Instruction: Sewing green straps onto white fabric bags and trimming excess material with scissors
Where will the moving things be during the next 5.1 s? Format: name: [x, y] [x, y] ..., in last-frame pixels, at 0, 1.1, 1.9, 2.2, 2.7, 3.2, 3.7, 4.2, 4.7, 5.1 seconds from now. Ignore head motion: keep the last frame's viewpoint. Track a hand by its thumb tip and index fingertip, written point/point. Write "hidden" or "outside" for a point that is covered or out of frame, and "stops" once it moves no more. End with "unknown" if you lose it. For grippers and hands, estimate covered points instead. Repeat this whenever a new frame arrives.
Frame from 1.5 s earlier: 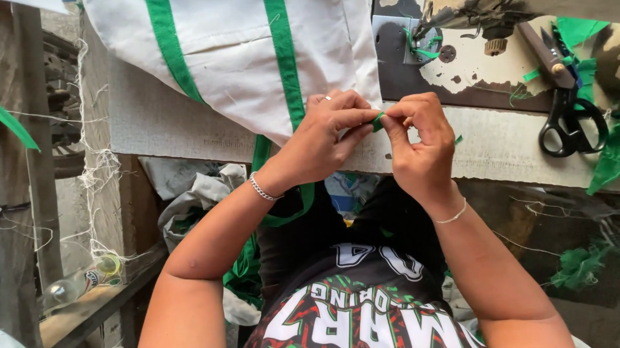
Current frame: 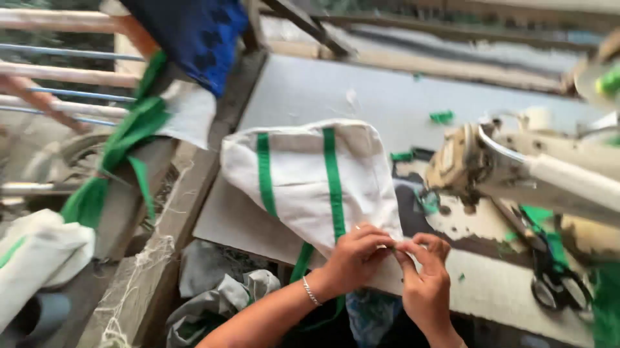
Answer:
white fabric bag with green straps: [315, 184] [316, 185] [319, 192] [319, 193] [319, 195] [321, 197] [321, 197] [321, 195] [322, 198] [325, 193]
left hand: [389, 247]/[392, 243] [386, 269]/[387, 270] [387, 267]/[386, 270] [388, 267]/[386, 264] [388, 267]/[387, 266] [390, 268]/[388, 265] [389, 263]/[391, 254] [391, 262]/[396, 249] [392, 255]/[393, 248] [388, 248]/[374, 242]
right hand: [398, 252]/[398, 247] [392, 261]/[393, 266] [389, 258]/[390, 264] [391, 256]/[391, 261] [393, 264]/[389, 263] [390, 259]/[393, 265] [390, 262]/[392, 263] [395, 256]/[395, 257] stops

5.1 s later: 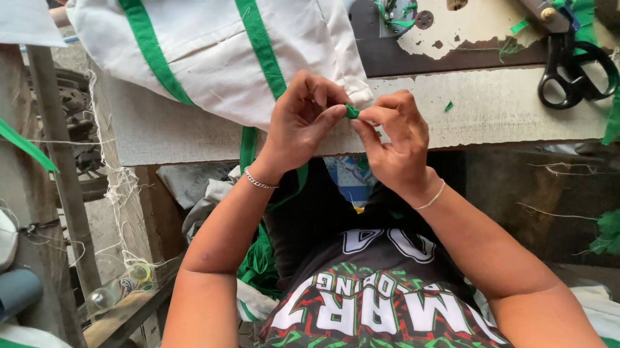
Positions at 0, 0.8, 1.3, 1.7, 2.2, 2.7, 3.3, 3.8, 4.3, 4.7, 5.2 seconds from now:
white fabric bag with green straps: [231, 53] [238, 57] [242, 73] [245, 72] [245, 68] [246, 72] [252, 70] [250, 63] stops
blue thread snips: [566, 10] outside outside [510, 38] [388, 124] [375, 126] [362, 130] [382, 132] [376, 132] [362, 131] [361, 128]
left hand: [344, 106]/[324, 104] [348, 117]/[314, 115] [339, 122]/[303, 118] [336, 113]/[306, 116] [338, 113]/[308, 119] [339, 115]/[310, 122] [351, 129]/[327, 130] [342, 119]/[314, 119] stops
right hand: [353, 117]/[361, 114] [350, 131]/[363, 130] outside/[583, 3] unknown

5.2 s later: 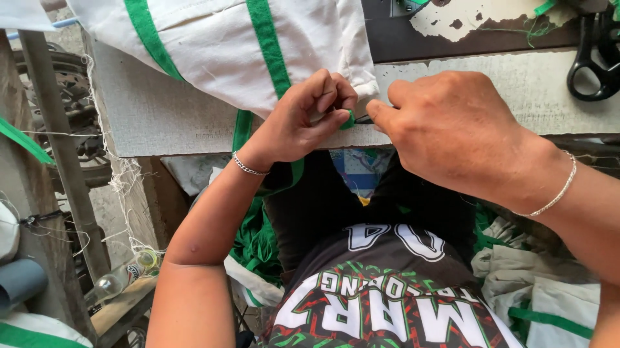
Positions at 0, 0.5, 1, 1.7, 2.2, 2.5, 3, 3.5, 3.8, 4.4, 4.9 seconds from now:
white fabric bag with green straps: [240, 46] [242, 44] [248, 42] [251, 36] [250, 36] [254, 44] [270, 65] [268, 65] [271, 63] [188, 55] [209, 50]
blue thread snips: [366, 120] [363, 123] [369, 117] [359, 118] [441, 46] [519, 10] stops
small green fabric scrap: [417, 2] [417, 2] [417, 2] [417, 2] [417, 2] [417, 2] [417, 2] [417, 2] [417, 2] outside [465, 43]
left hand: [347, 108]/[312, 108] [347, 117]/[314, 108] [343, 108]/[310, 105] [350, 113]/[315, 108] [355, 113]/[319, 102] [362, 116]/[323, 104] [364, 109]/[328, 92] [367, 128]/[363, 116] [363, 121]/[362, 119] [312, 68]/[311, 72] [351, 78]/[350, 76]
right hand: [414, 113]/[407, 129] [389, 121]/[379, 121] [386, 111]/[397, 115] [380, 118]/[384, 119] [441, 59]/[448, 27] [361, 134]/[368, 127] [371, 114]/[376, 135] [370, 117]/[369, 120] [364, 122]/[369, 118] [404, 11]/outside [344, 89]/[354, 87]

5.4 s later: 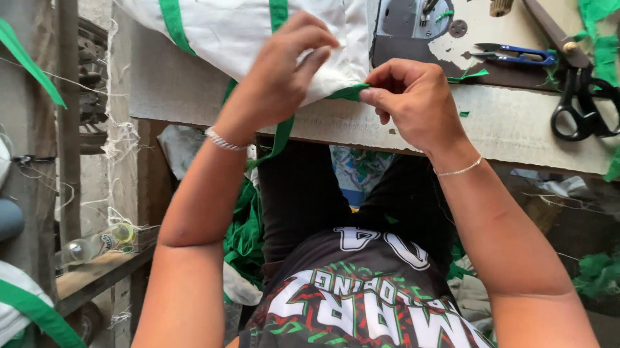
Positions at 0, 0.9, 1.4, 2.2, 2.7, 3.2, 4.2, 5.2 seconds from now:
white fabric bag with green straps: [247, 41] outside outside outside outside outside outside outside
left hand: [333, 61]/[339, 59] outside [385, 84]/[384, 69] [390, 74]/[383, 71] [401, 49]/[391, 53] [404, 51]/[404, 45] [403, 43]/[405, 36] [397, 51]/[414, 27]
right hand: [360, 94]/[365, 95] [359, 61]/[360, 67] [389, 69]/[390, 70] [394, 83]/[399, 71] [393, 76]/[413, 54] [397, 68]/[421, 35] [397, 62]/[429, 35] [403, 69]/[426, 31]

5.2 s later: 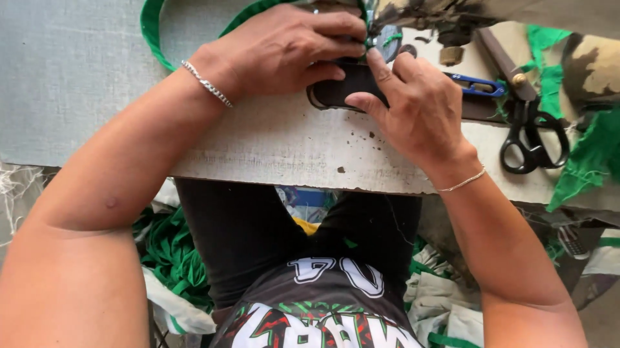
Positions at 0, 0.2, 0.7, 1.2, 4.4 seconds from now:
white fabric bag with green straps: [262, 6] [243, 9] [239, 13] [236, 18] [204, 1]
left hand: [341, 76]/[359, 49] [340, 74]/[360, 50] [347, 91]/[362, 53] [344, 86]/[362, 57] [346, 23]/[353, 32]
right hand: [348, 98]/[372, 53] [346, 101]/[371, 52] [357, 99]/[371, 53] [364, 84]/[372, 56] [503, 102]/[503, 87]

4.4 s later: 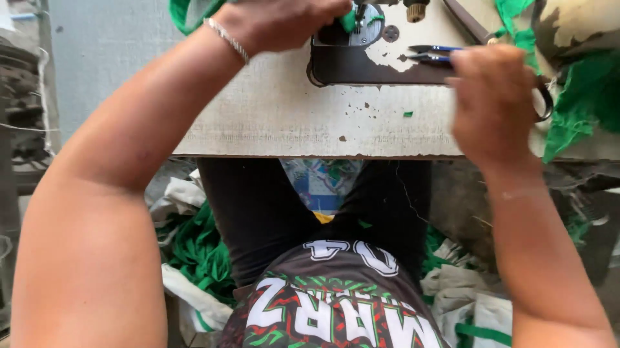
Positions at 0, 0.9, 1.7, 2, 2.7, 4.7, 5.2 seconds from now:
white fabric bag with green straps: [203, 10] outside outside outside outside [280, 2] [275, 4]
blue thread snips: [444, 55] [390, 32] [372, 37] [371, 34] [371, 29] hidden hidden
left hand: [322, 17]/[328, 24] [361, 24]/[362, 29] [356, 27]/[359, 28] stops
right hand: [475, 73]/[472, 59] [386, 46]/[414, 47] [376, 35]/[375, 33] [378, 34]/[382, 33] [371, 30]/[373, 28] unknown

